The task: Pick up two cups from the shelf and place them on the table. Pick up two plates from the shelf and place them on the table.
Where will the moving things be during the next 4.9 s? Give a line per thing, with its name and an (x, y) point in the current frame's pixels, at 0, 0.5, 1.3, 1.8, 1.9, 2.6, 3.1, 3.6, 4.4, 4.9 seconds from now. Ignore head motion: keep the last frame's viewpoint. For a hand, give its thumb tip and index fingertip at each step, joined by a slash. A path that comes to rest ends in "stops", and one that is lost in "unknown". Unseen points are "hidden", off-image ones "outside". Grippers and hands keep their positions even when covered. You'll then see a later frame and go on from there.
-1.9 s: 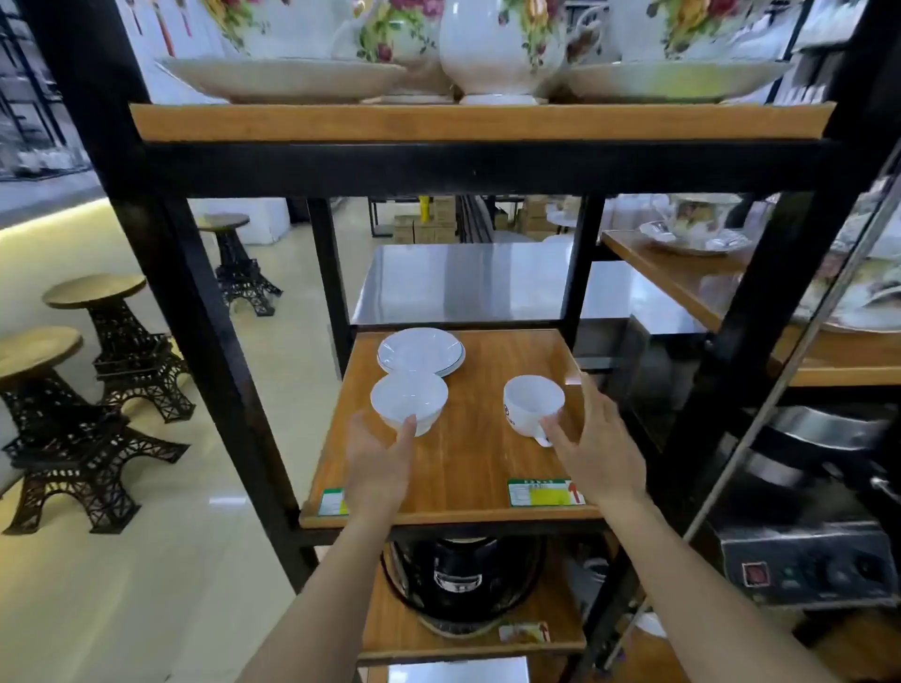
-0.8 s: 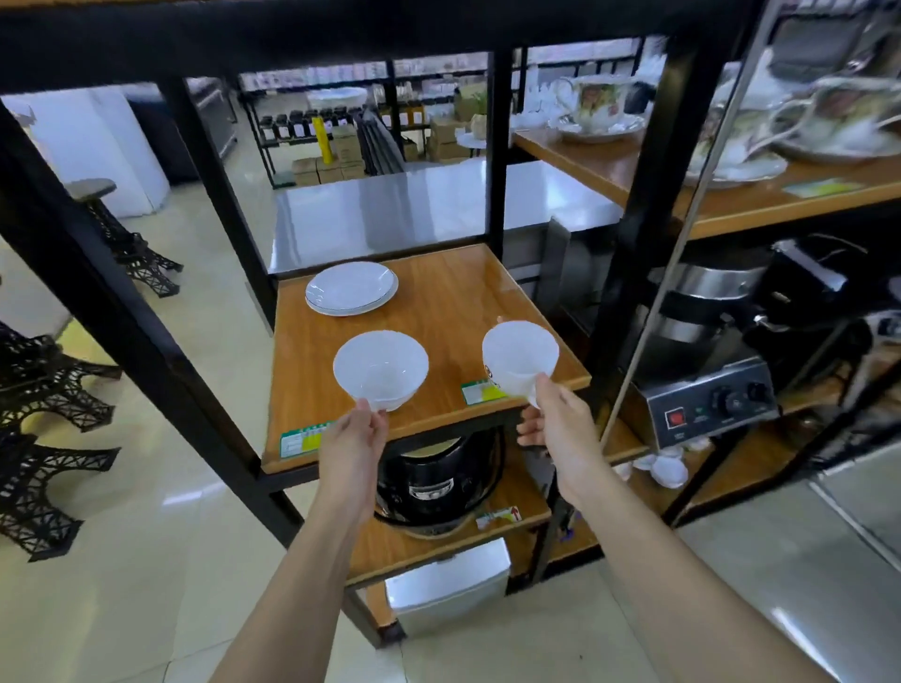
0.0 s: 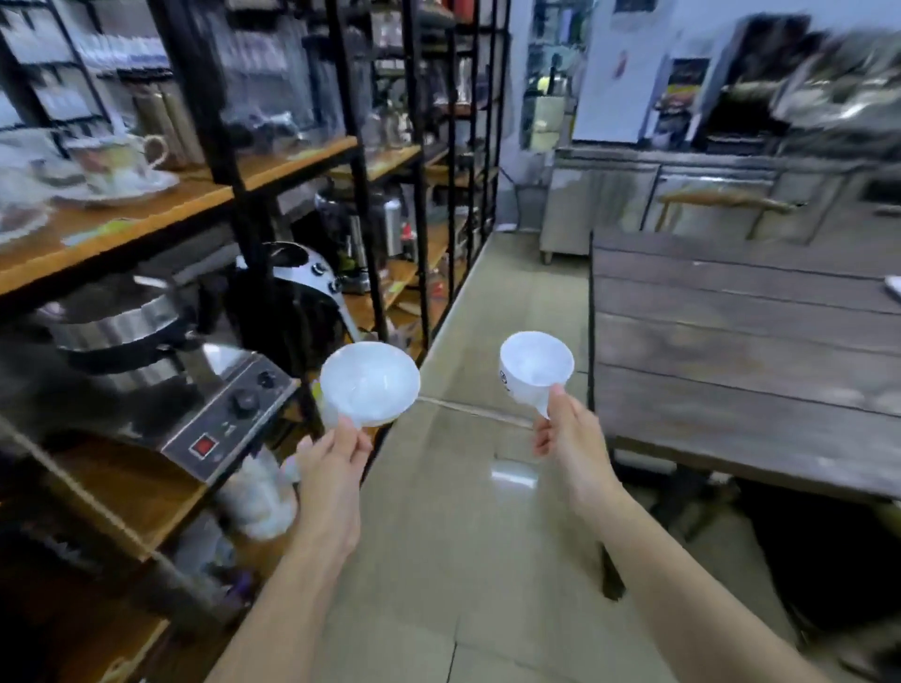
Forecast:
wide white cup: (369, 383) (679, 339) (711, 328) (712, 334) stops
small white cup with logo: (536, 368) (825, 360) (814, 347) (812, 358) stops
left hand: (349, 414)/(360, 440) (655, 353)/(674, 372) (696, 341)/(712, 349) (710, 352)/(720, 364) (712, 349)/(709, 365) (627, 330)/(586, 310) (205, 476)/(106, 465) outside outside outside
right hand: (553, 386)/(537, 412) (844, 376)/(821, 396) (828, 356)/(810, 365) (818, 371)/(806, 386) (818, 369)/(808, 387) (699, 324)/(710, 288) (316, 426)/(312, 342) outside outside outside

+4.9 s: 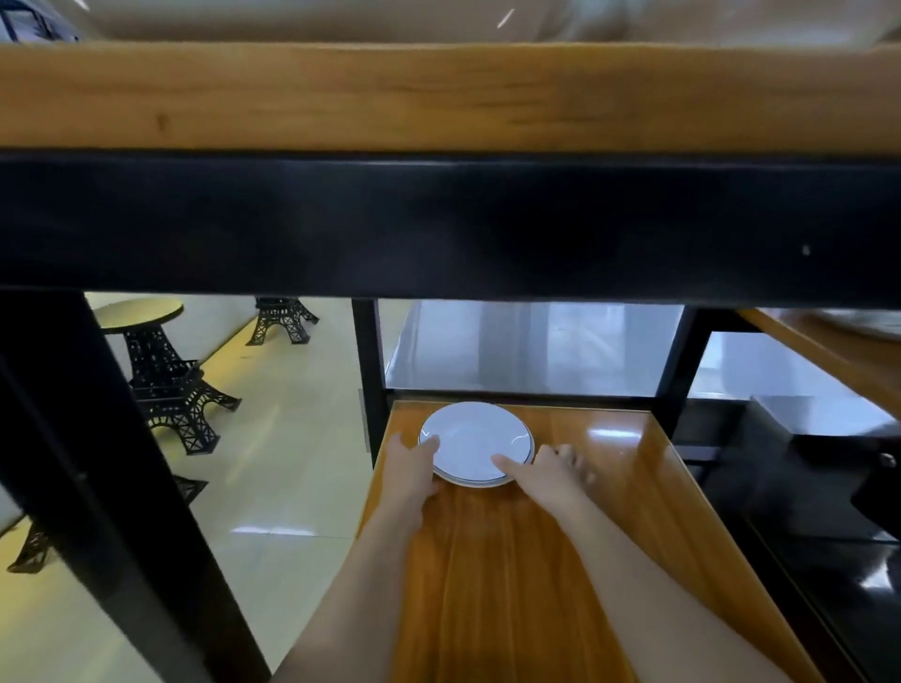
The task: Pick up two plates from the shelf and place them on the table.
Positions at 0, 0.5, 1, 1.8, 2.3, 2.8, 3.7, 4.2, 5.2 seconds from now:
white saucer with dark rim: (476, 441) (483, 460) (540, 561) hidden hidden hidden hidden hidden hidden
left hand: (433, 437)/(402, 432) (458, 443)/(436, 447) (502, 555)/(472, 534) unknown
right hand: (497, 449)/(538, 450) (501, 485)/(532, 456) (569, 554)/(609, 524) unknown

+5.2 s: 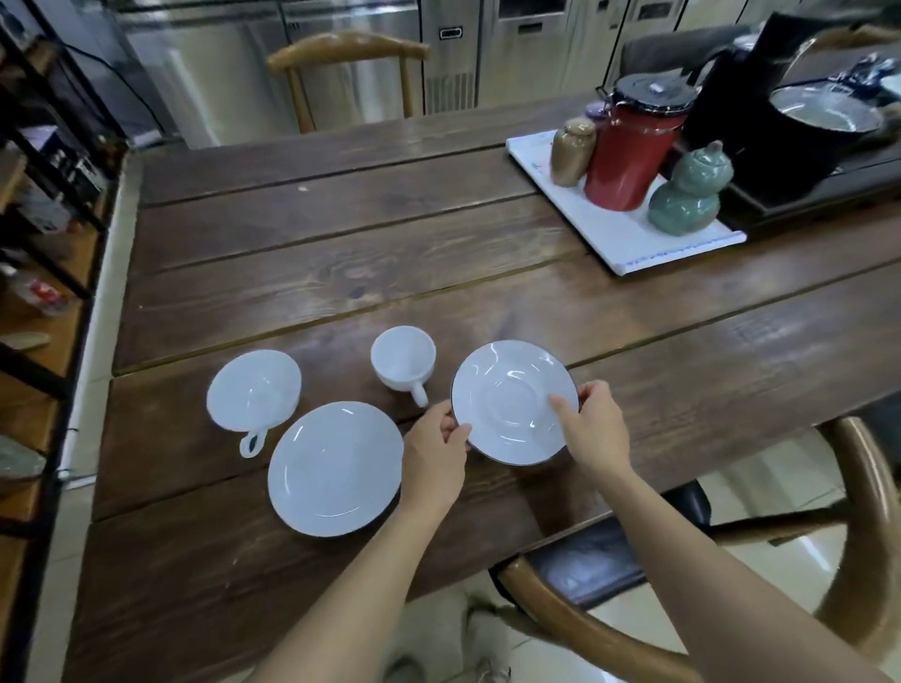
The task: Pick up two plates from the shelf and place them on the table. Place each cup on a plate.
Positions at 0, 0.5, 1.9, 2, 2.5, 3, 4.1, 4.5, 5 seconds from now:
wide white cup: (255, 391) (255, 391) (255, 391) (255, 391) (255, 391) (255, 391) (253, 392) (293, 410) (317, 451)
small white cup with logo: (404, 359) (404, 359) (445, 345) (472, 348) (521, 385) stops
left hand: (464, 419)/(461, 397) (474, 419)/(469, 403) (458, 379)/(427, 322) (483, 385)/(455, 325) (529, 423)/(503, 360) (464, 379)/(444, 323) (256, 441)/(230, 373) (298, 466)/(268, 387) (319, 505)/(290, 429)
right hand: (553, 391)/(570, 395) (549, 393)/(567, 397) (444, 378)/(450, 317) (469, 384)/(480, 323) (525, 422)/(530, 360) (552, 365)/(541, 306) (263, 431)/(254, 357) (299, 454)/(298, 376) (324, 496)/(324, 409)

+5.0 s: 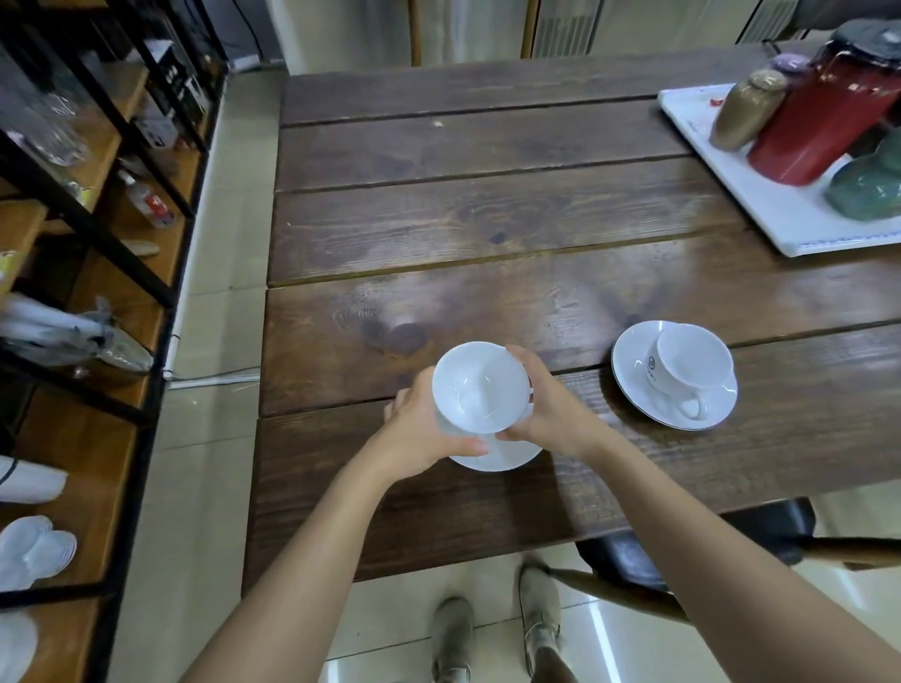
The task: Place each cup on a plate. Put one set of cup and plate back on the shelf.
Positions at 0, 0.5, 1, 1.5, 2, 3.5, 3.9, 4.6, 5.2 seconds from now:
wide white cup: (480, 389) (490, 391) (483, 389) (275, 493) hidden hidden hidden hidden hidden
plain white plate: (493, 425) (493, 425) (484, 409) (294, 514) hidden hidden hidden hidden hidden
left hand: (492, 440)/(457, 363) (448, 363)/(410, 361) (450, 387)/(438, 396) (201, 546)/(205, 536) unknown
right hand: (491, 432)/(492, 349) (540, 367)/(541, 359) (517, 378)/(524, 393) (308, 452)/(337, 440) unknown

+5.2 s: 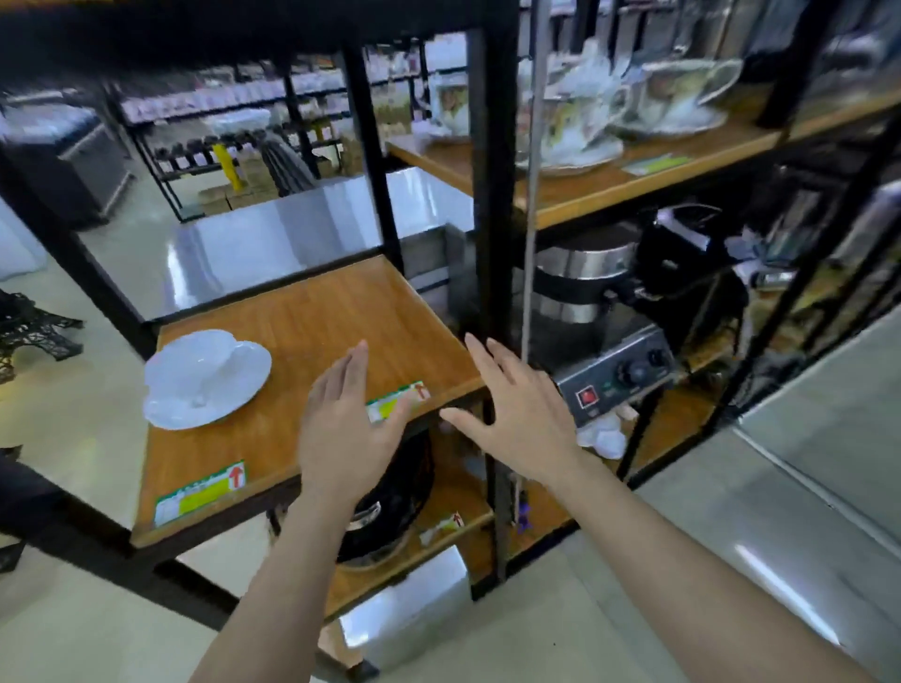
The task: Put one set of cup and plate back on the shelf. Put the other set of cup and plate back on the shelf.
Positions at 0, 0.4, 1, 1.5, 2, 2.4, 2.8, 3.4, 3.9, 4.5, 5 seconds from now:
small white cup with logo: hidden hidden hidden hidden hidden hidden hidden outside (590, 521) (381, 350) (345, 300)
white saucer with dark rim: hidden hidden hidden hidden hidden hidden hidden outside (592, 551) (390, 370) (353, 316)
left hand: (412, 384)/(360, 334) outside/(855, 432) unknown
right hand: (442, 402)/(470, 323) outside unknown

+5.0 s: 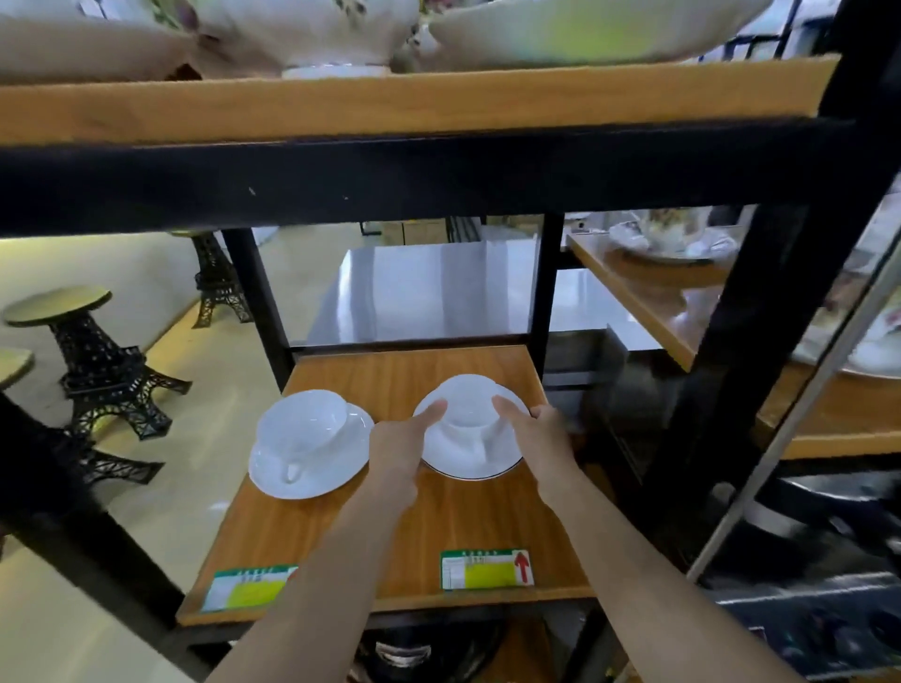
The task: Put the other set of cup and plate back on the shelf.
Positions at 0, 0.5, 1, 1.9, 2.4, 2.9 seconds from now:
left hand: (452, 393)/(424, 415) (450, 397)/(433, 422) (449, 422)/(428, 387) (343, 353)/(344, 341) (255, 419)/(248, 410) (259, 423)/(275, 414)
right hand: (497, 393)/(509, 409) (496, 401)/(509, 422) (509, 421)/(509, 392) (470, 363)/(467, 336) (338, 445)/(346, 392) (337, 450)/(335, 398)

